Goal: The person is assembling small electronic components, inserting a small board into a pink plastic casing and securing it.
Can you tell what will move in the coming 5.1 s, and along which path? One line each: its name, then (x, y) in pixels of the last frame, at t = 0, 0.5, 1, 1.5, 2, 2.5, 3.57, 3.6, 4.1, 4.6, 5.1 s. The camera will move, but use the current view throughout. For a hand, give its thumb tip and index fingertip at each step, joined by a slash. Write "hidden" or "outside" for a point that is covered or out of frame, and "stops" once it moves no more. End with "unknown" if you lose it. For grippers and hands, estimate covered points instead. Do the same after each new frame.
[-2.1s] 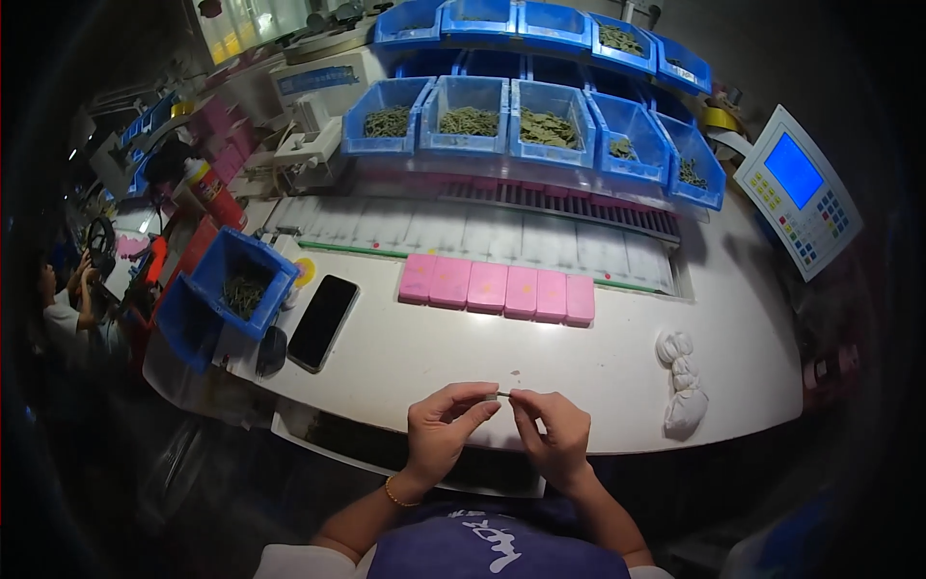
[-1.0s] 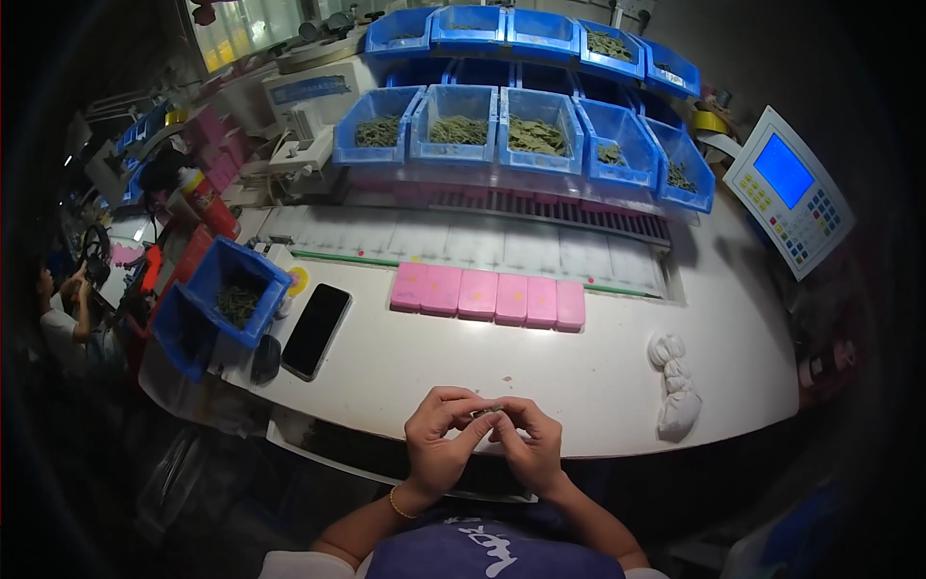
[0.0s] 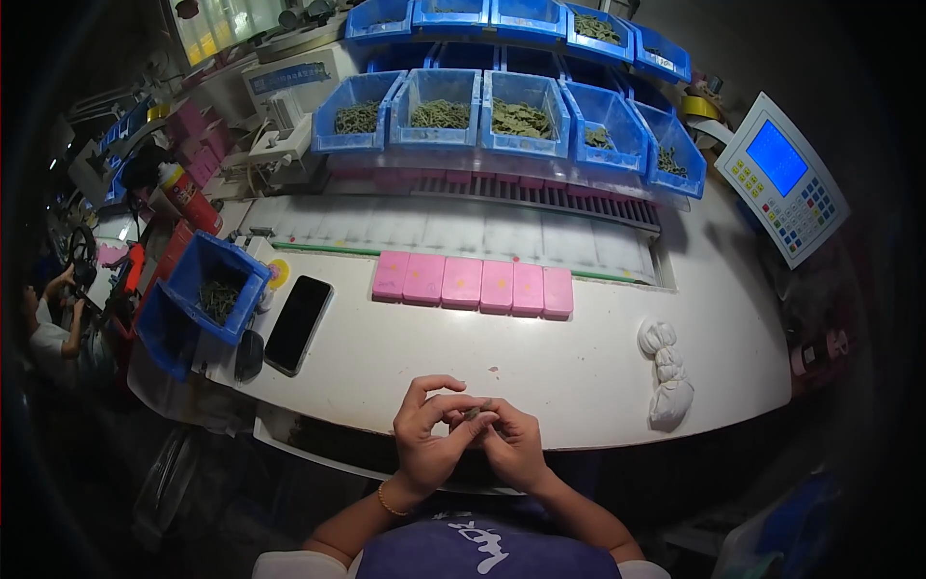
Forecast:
green looped wax piece: (473, 414) (487, 414) (487, 415) (490, 419) (488, 418) (490, 416) (496, 392) (496, 390) (579, 336) hidden hidden
left hand: (482, 416)/(477, 398) (477, 418)/(480, 402) (477, 418)/(483, 408) (479, 422)/(485, 409) (480, 420)/(486, 409) (480, 419)/(487, 407) (475, 401)/(481, 385) (476, 401)/(481, 385) (455, 431)/(498, 434) outside outside
right hand: (476, 418)/(465, 406) (489, 427)/(485, 422) (495, 424)/(500, 409) (498, 420)/(505, 410) unknown

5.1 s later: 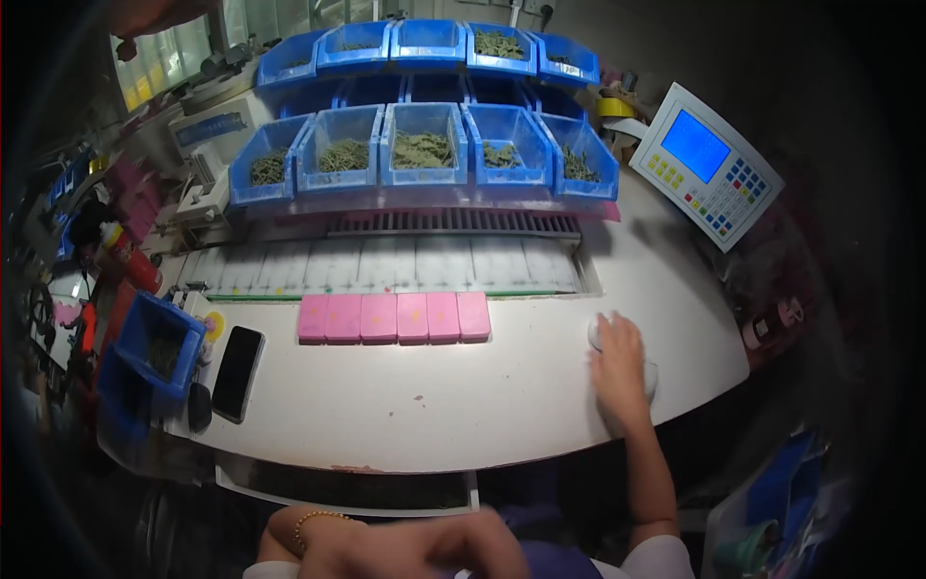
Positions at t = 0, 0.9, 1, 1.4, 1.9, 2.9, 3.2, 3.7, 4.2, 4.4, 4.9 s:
pink rubber mold with hole: (473, 316) (431, 449) (432, 453) (437, 451) (437, 432) (445, 439) (442, 430) (422, 420) (399, 440) (398, 428) (428, 427)
green wax ring: hidden hidden hidden hidden hidden (461, 440) (451, 431) (495, 380) (499, 371) stops
white knotted cloth pouch: (619, 362) (619, 362) (619, 362) (619, 362) (619, 362) (619, 362) (619, 362) (619, 362) (619, 362) (619, 362) (451, 418)
left hand: outside (457, 464)/(441, 426) (454, 466)/(436, 431) (456, 459)/(438, 430) (456, 449)/(432, 407) (457, 461)/(455, 446) (444, 458)/(440, 444) (433, 445)/(426, 428) (386, 403)/(421, 407) (374, 382)/(414, 403) (403, 381)/(434, 399)
right hand: (583, 361)/(593, 319) (448, 449)/(432, 426) (445, 445)/(428, 428) (453, 431)/(442, 437) (451, 438)/(461, 395) (462, 402)/(446, 420) (461, 420)/(459, 409) (498, 398)/(502, 387) (410, 470)/(416, 474) (500, 422)/(498, 407) (490, 441)/(458, 428)

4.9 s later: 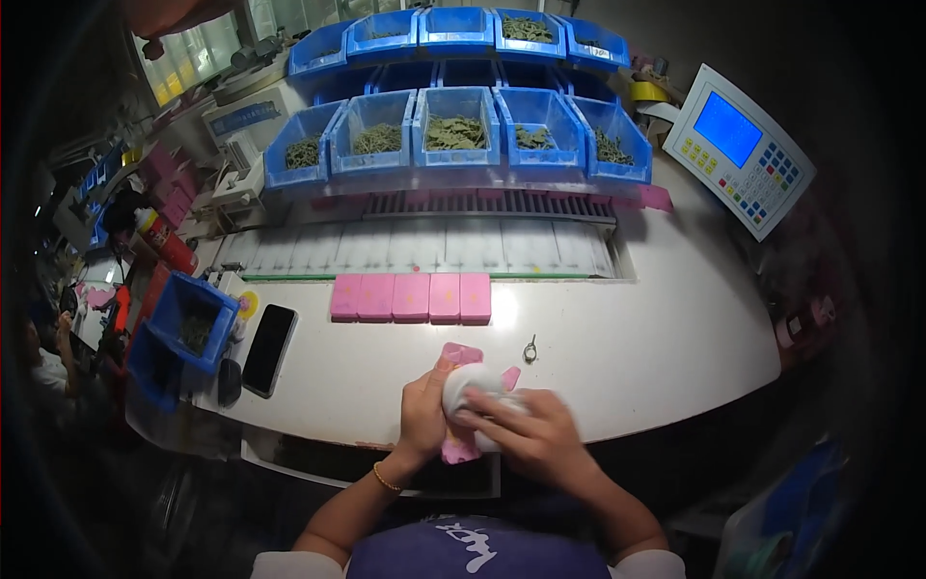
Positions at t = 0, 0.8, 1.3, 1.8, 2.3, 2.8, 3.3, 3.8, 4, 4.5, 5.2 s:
pink rubber mold with hole: (459, 405) (454, 386) (448, 399) (451, 404) (445, 405) (441, 412) (439, 414) (441, 411) (446, 405) (451, 402) (451, 417)
small pink mold plug: (511, 378) (511, 378) (509, 391) (583, 340) (595, 333) (459, 408) (458, 407) (457, 403) hidden hidden hidden
white knotted cloth pouch: (482, 394) (585, 366) (605, 378) stops
left hand: (436, 356)/(467, 377) (452, 396)/(431, 362) (451, 420)/(430, 382) (463, 422)/(438, 370) (446, 425)/(444, 379) (455, 422)/(452, 389) (454, 420)/(447, 394) (455, 416)/(444, 384) (454, 418)/(454, 397) (451, 404)/(458, 394) (457, 431)/(458, 409)
right hand: (520, 422)/(488, 405) (582, 401)/(571, 362) (510, 400)/(511, 380) (590, 343)/(587, 329) (594, 335)/(593, 317) (472, 415)/(468, 399) (454, 410)/(458, 388) (467, 403)/(460, 384) (471, 400)/(463, 379) (467, 434)/(453, 419) (471, 427)/(466, 402)

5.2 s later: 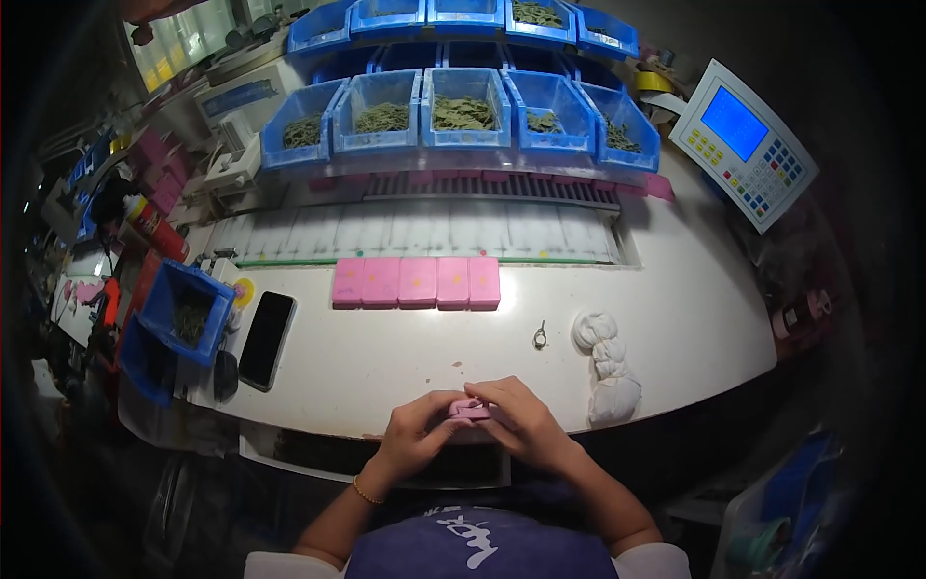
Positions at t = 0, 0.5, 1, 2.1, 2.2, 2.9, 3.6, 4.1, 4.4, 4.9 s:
pink rubber mold with hole: (469, 410) (462, 407) (432, 393) (245, 206) stops
green wax ring: (540, 337) (540, 337) (538, 339) (482, 360) (468, 360) (464, 368) (461, 372) (472, 379) (481, 377) hidden
left hand: (464, 421)/(465, 398) (459, 420)/(459, 400) (453, 418)/(441, 380) (494, 377)/(496, 358) (478, 369)/(488, 363) (474, 376)/(484, 371) (471, 378)/(477, 377) (488, 389)/(490, 378) (491, 387)/(493, 373) (423, 362)/(424, 351)
right hand: (479, 417)/(474, 391) (473, 422)/(479, 402) (534, 370)/(530, 348) (505, 372)/(504, 362) (497, 386)/(500, 370) (491, 392)/(492, 385) (483, 395)/(486, 383) (491, 392)/(484, 388) (511, 378)/(500, 371) (547, 86)/(549, 76)

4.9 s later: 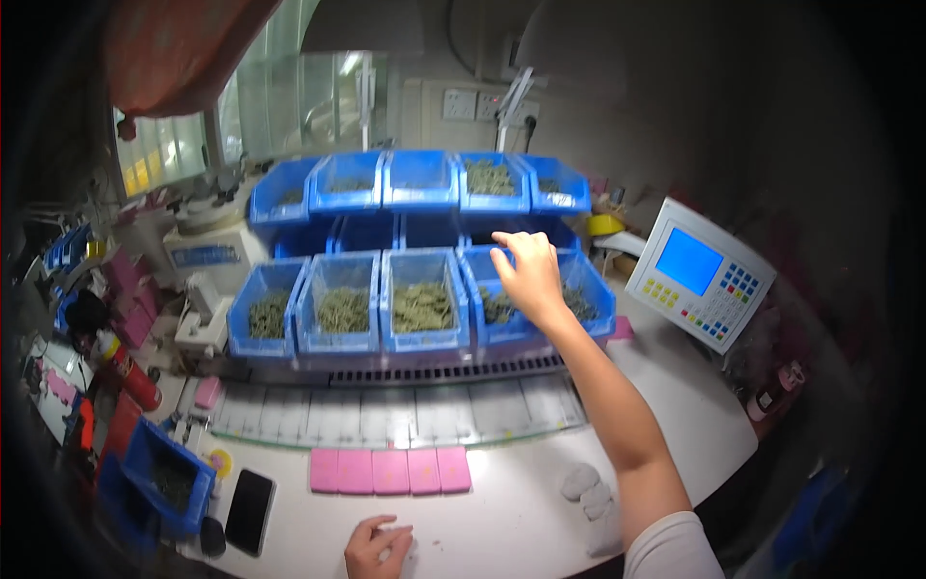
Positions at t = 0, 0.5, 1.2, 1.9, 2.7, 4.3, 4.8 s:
pink rubber mold: (324, 469) (324, 469) (438, 574) (410, 560) (430, 563) outside (441, 576)
left hand: (401, 537)/(401, 528) (344, 497)/(305, 465) (426, 566)/(456, 543) (436, 567)/(424, 534) outside/(418, 538) outside/(454, 556) outside/(438, 552)
right hand: (495, 266)/(497, 254) (553, 491)/(537, 451) (508, 516)/(503, 471) outside (459, 552)/(442, 540) outside/(447, 542) (458, 574)/(438, 544)

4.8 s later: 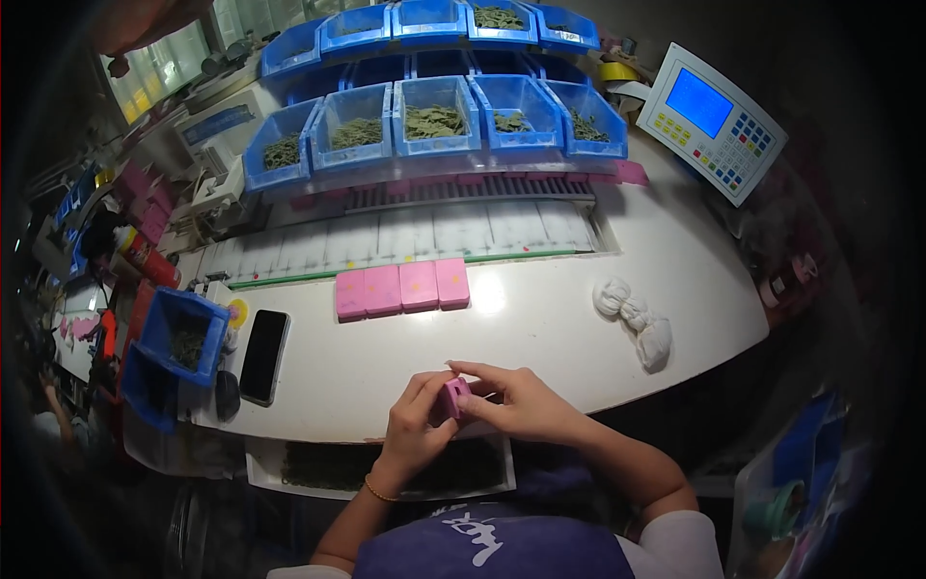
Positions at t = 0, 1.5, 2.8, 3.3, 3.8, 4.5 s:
pink rubber mold: (454, 400) (431, 388) (463, 401) (438, 395) (463, 404) (456, 396)
white knotted cloth pouch: (637, 320) (637, 320) (637, 320) (637, 320) (483, 380) (567, 346)
green branched wax piece: hidden (413, 381) (471, 421) (494, 340) stops
left hand: (457, 417)/(454, 377) (400, 383)/(422, 357) (438, 356)/(469, 383) (408, 347)/(449, 351) (432, 356)/(470, 357) (423, 359)/(465, 371)
right hand: (473, 402)/(453, 367) (481, 406)/(485, 359) (483, 420)/(480, 419) (576, 321)/(577, 283) (506, 417)/(475, 400) (571, 395)/(552, 356)

